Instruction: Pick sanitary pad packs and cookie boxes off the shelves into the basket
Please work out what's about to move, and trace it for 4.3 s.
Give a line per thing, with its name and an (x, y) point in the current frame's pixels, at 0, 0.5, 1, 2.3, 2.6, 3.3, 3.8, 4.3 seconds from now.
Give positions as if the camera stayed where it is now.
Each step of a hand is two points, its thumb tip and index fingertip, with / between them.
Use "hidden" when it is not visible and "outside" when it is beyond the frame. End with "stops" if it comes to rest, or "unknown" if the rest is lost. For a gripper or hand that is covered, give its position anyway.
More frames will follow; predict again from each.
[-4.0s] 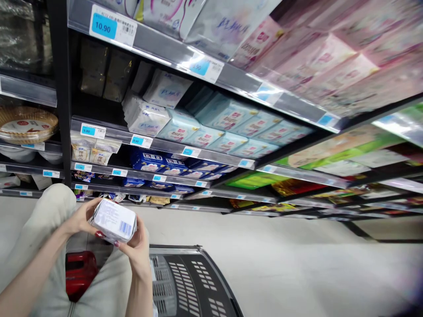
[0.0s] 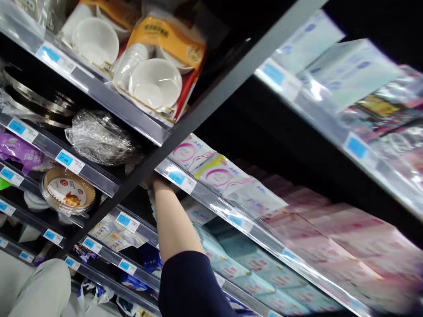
white ABC sanitary pad pack: hidden hidden (153, 248) outside outside outside outside outside

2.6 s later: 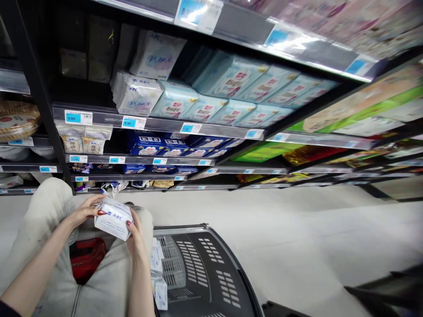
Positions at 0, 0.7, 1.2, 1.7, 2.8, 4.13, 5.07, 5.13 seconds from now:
left hand: (102, 213)/(107, 198) (91, 235)/(105, 198) (91, 235)/(105, 198) (88, 238)/(108, 195) (105, 208)/(103, 205) (98, 209)/(107, 203) stops
right hand: (127, 219)/(123, 206) (122, 245)/(129, 207) (122, 245)/(130, 208) (121, 245)/(130, 208) (121, 216)/(117, 211) unknown

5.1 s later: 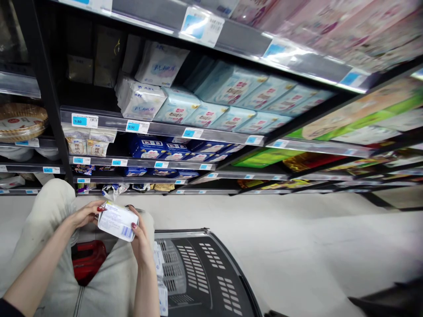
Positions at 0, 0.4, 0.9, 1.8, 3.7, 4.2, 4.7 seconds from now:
white ABC sanitary pad pack: (118, 221) (118, 221) (113, 222) (111, 219) (112, 215) (122, 217) (127, 225)
left hand: (102, 212)/(110, 205) (102, 212)/(110, 205) (106, 205)/(111, 206) (108, 213)/(109, 206) (108, 209)/(107, 202) (120, 249)/(118, 190) (126, 244)/(126, 200)
right hand: (131, 222)/(127, 206) (131, 222)/(127, 207) (117, 240)/(125, 211) unknown

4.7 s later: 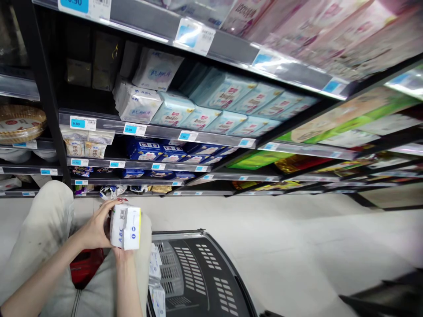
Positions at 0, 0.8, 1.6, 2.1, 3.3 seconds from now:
white ABC sanitary pad pack: (125, 226) (114, 217) (118, 224) (116, 218) (112, 225)
left hand: (124, 245)/(123, 201) (109, 218)/(109, 202) (111, 233)/(115, 207) (109, 223)/(111, 203) (108, 216)/(109, 208)
right hand: (133, 218)/(120, 211) (120, 220)/(123, 207) (119, 237)/(130, 214) (120, 227)/(127, 209) (124, 215)/(117, 216)

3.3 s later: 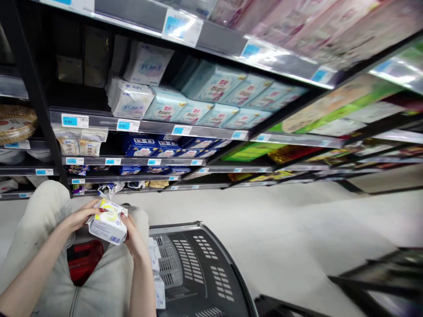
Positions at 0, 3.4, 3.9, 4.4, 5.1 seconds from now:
white ABC sanitary pad pack: (97, 46) (86, 94) (87, 206) (120, 230) (116, 226)
left hand: (104, 213)/(106, 206) (103, 200)/(106, 193) (88, 205)/(97, 192) unknown
right hand: (120, 212)/(114, 213) (82, 98)/(81, 78) (90, 213)/(93, 182) (138, 226)/(126, 219) (129, 228)/(127, 214)

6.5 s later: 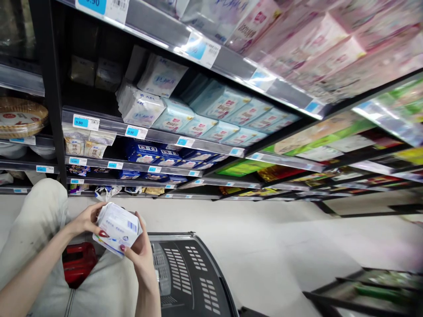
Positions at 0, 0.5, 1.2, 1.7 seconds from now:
left hand: (104, 236)/(114, 209) (102, 248)/(114, 214) (109, 224)/(113, 213) (111, 218)/(110, 218)
right hand: (122, 242)/(132, 212) (121, 249)/(130, 222) (126, 230)/(124, 222) (128, 225)/(122, 223)

